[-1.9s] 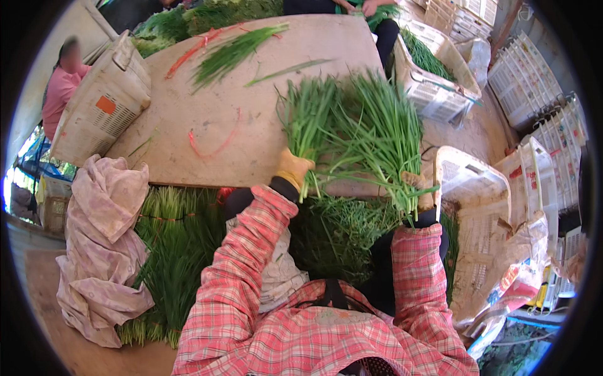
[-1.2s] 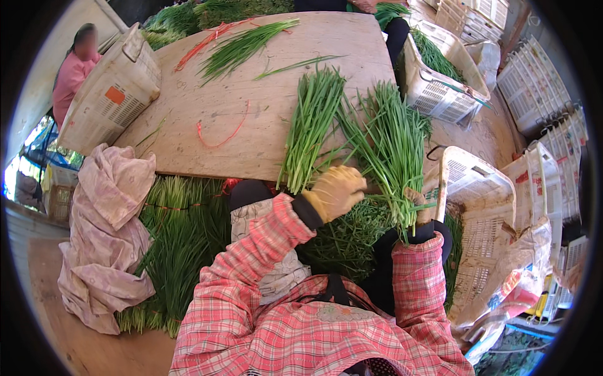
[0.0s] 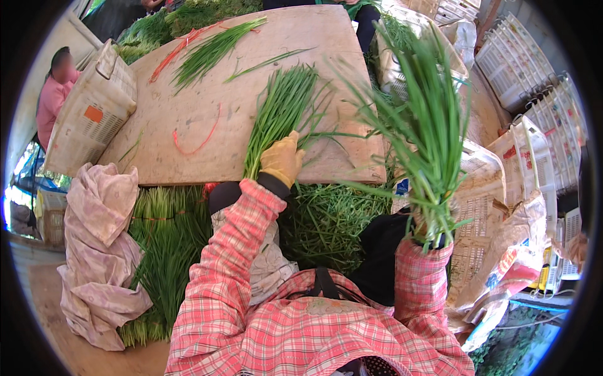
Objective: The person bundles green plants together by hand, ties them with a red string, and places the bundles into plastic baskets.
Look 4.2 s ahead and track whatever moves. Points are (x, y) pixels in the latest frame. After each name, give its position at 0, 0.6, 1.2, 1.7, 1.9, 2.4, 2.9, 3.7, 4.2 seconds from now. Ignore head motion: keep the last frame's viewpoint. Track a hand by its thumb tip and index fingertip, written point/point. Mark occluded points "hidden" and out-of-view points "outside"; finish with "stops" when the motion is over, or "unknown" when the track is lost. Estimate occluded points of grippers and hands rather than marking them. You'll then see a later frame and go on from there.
large bunch of green chives: (429, 132) (352, 187) (394, 48) (385, 55) (383, 43) (311, 52) (198, 209) (215, 243) (225, 245)
left hand: (301, 151)/(293, 137) (359, 200)/(364, 197) (390, 112)/(376, 70) (369, 126)/(356, 70) (371, 114)/(361, 60) (344, 91)/(325, 56) (144, 177)/(149, 168) (175, 230)/(171, 223) (172, 232)/(172, 226)
right hand: (441, 206)/(437, 192) (340, 258)/(351, 231) (359, 150)/(369, 111) (372, 110)/(358, 97) (354, 113)/(354, 92) (314, 124)/(315, 98) (284, 255)/(287, 211) (276, 248)/(282, 241) (301, 248)/(305, 225)

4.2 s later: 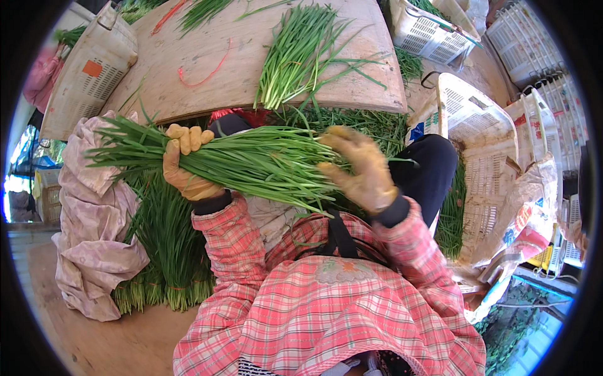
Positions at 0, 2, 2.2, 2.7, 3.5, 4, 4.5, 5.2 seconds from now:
large bunch of green chives: (236, 160) (235, 179) (231, 185) (229, 190) (223, 206) (226, 172) (238, 173) (239, 176)
left hand: (173, 144)/(174, 138) (158, 169)/(159, 163) (149, 174)/(152, 171) (149, 185)/(148, 172) (146, 189)/(142, 179) (157, 172)/(160, 173) (172, 165)/(175, 163) (171, 165)/(173, 164)
right hand: (324, 167)/(330, 140) (314, 173)/(322, 169) (338, 198)/(343, 194) (313, 182)/(315, 171) (317, 205)/(303, 205) (415, 140)/(403, 146) (299, 180)/(295, 165) (381, 165)/(384, 153)

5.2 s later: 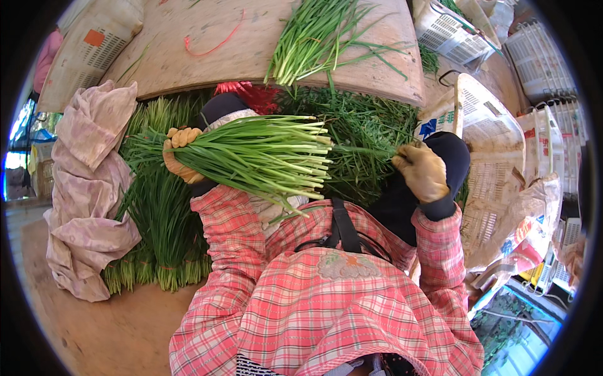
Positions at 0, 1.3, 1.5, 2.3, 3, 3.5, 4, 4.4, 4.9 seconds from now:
large bunch of green chives: (240, 155) (240, 154) (238, 154) (238, 152) (240, 158) (227, 166) (237, 159) (244, 171) (240, 168)
left hand: (167, 141)/(170, 139) (175, 134)/(179, 128) (176, 135)/(179, 130) (176, 133)/(177, 130) (169, 142)/(171, 141) (145, 148)/(146, 153) (160, 119)/(162, 121) (161, 143)/(162, 136) (165, 159)/(161, 136)
right hand: (393, 157)/(397, 145) (324, 149)/(322, 147) (313, 158)/(314, 154) (314, 148)/(300, 139) (370, 150)/(377, 134) (371, 168)/(375, 163) (337, 179)/(345, 176) (374, 164)/(373, 138) (404, 174)/(396, 167)

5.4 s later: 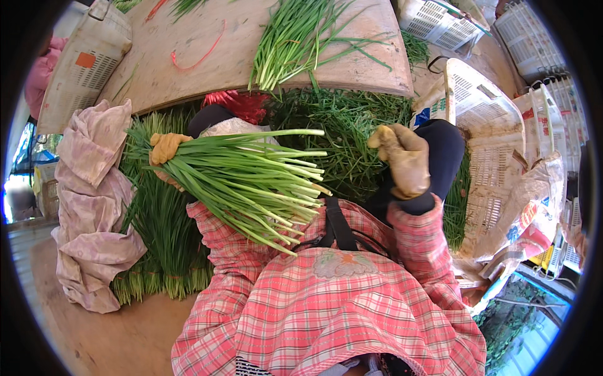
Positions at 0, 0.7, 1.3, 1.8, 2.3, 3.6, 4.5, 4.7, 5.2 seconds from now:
large bunch of green chives: (234, 177) (252, 160) (248, 156) (240, 156) (244, 153) (240, 139) (238, 129) stops
left hand: (156, 166)/(156, 154) (172, 130)/(174, 134) (160, 139)/(164, 138) (158, 143)/(159, 150) (163, 146)/(167, 148) (175, 138)/(177, 133) (174, 132)/(178, 126) stops
right hand: (369, 137)/(364, 140) (376, 132)/(370, 142) (384, 149)/(384, 142) (362, 153)/(357, 147) (370, 148)/(360, 147) (311, 157)/(303, 150) (384, 135)/(376, 136) (341, 157)/(361, 134) (368, 148)/(372, 146)

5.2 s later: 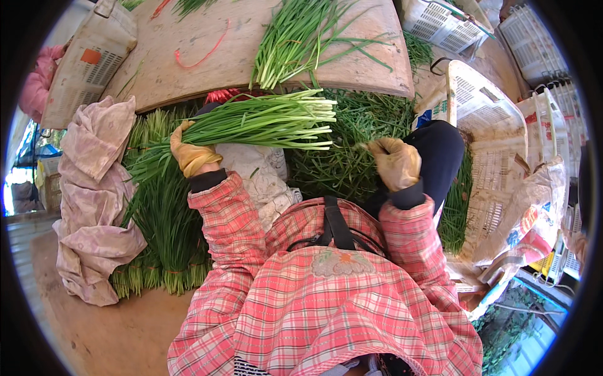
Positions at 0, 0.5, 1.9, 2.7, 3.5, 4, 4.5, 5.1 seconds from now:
large bunch of green chives: (243, 124) (242, 133) (229, 146) (231, 143) (222, 145) (227, 142) (225, 146) (240, 135)
left hand: (181, 125)/(185, 122) (183, 123)/(187, 118) (165, 128)/(169, 130) (168, 127)/(171, 130) (155, 143)/(159, 141) (158, 141)/(160, 144) (150, 150)/(154, 150) (174, 130)/(178, 129)
right hand: (368, 148)/(372, 146) (316, 136)/(328, 142) (330, 180)/(329, 177) (405, 119)/(402, 119) (289, 192)/(288, 181) (290, 181)/(286, 161) (320, 195)/(322, 191) (287, 164)/(285, 153)

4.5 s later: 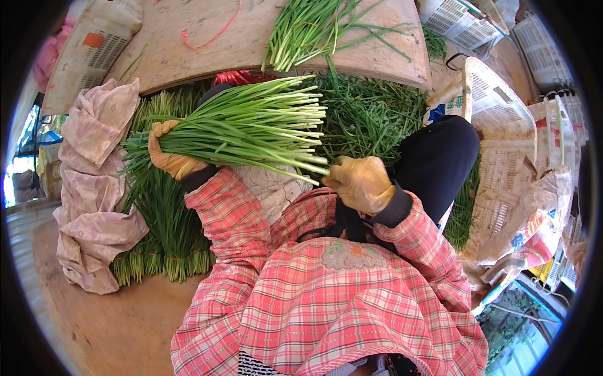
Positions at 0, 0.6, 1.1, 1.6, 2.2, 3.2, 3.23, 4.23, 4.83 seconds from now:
large bunch of green chives: (234, 130) (249, 119) (239, 122) (241, 112) (242, 115) (248, 116) (247, 117) (238, 135) (241, 131)
left hand: (154, 134)/(158, 133) (180, 112)/(184, 111) (170, 121)/(175, 121) (171, 124)/(174, 122) (175, 122)/(179, 118) (177, 120)/(183, 112) (175, 122)/(181, 114) (168, 122)/(171, 127) (165, 124)/(167, 133)
right hand: (333, 185)/(334, 180) (302, 151)/(298, 139) (389, 151)/(390, 149) (330, 116)/(340, 100) (311, 120)/(322, 90) (340, 110)/(331, 120) (351, 115)/(342, 124) (320, 192)/(321, 189) (319, 139)/(331, 109)

